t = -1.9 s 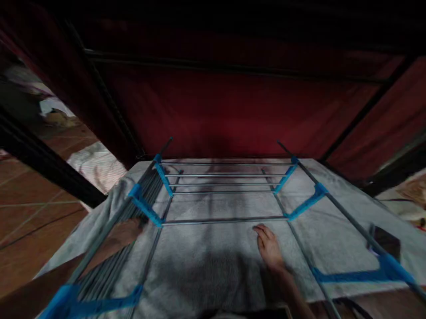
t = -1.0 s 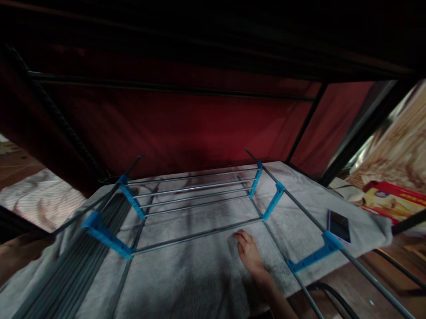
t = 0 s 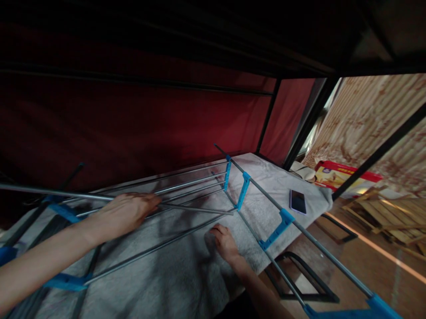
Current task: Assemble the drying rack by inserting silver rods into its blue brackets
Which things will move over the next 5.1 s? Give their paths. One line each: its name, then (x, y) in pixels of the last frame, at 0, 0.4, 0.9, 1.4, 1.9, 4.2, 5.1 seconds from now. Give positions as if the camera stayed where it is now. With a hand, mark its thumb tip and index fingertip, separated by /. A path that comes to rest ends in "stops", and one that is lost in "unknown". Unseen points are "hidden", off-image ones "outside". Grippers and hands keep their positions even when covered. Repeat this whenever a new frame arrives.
silver metal rod: (130, 201) (182, 198) (182, 237) (189, 257) (193, 255) (177, 256) (186, 245)
left hand: (156, 206)/(156, 211) (189, 199)/(191, 200) (188, 238)/(194, 234) (186, 263)/(195, 254) (173, 271)/(179, 264) (147, 282)/(153, 277) (129, 272)/(139, 265)
right hand: (218, 239)/(208, 235) (219, 238)/(209, 233) (222, 230)/(218, 228) (238, 232)/(233, 228) (238, 226)/(236, 226) (243, 212)/(243, 213) (246, 215)/(246, 215)

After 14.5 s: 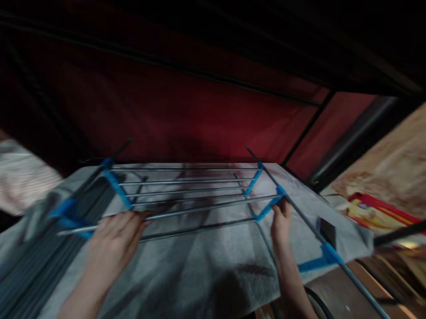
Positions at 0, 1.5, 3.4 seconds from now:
left hand: (145, 227)/(149, 220) (41, 219)/(76, 215) (32, 212)/(80, 209)
right hand: (273, 205)/(279, 193) (222, 209)/(211, 200) (88, 220)/(84, 219)

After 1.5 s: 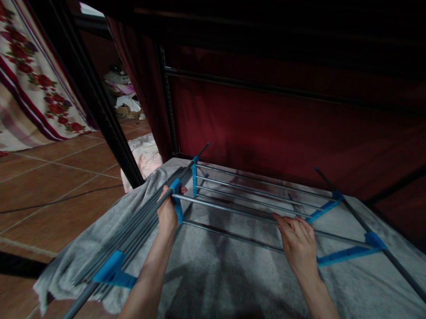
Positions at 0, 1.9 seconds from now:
right hand: (283, 229)/(273, 214) (185, 196)/(181, 194)

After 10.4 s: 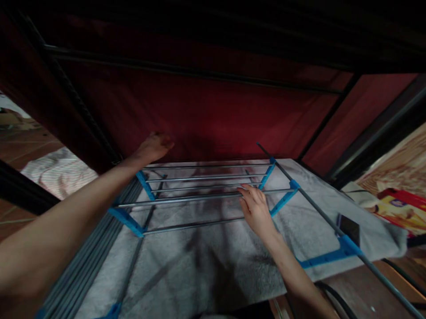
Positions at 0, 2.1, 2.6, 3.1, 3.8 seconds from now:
right hand: (241, 199)/(235, 190) (242, 197)/(240, 195) (246, 200)/(243, 191) (280, 213)/(288, 205) (273, 202)/(272, 201)

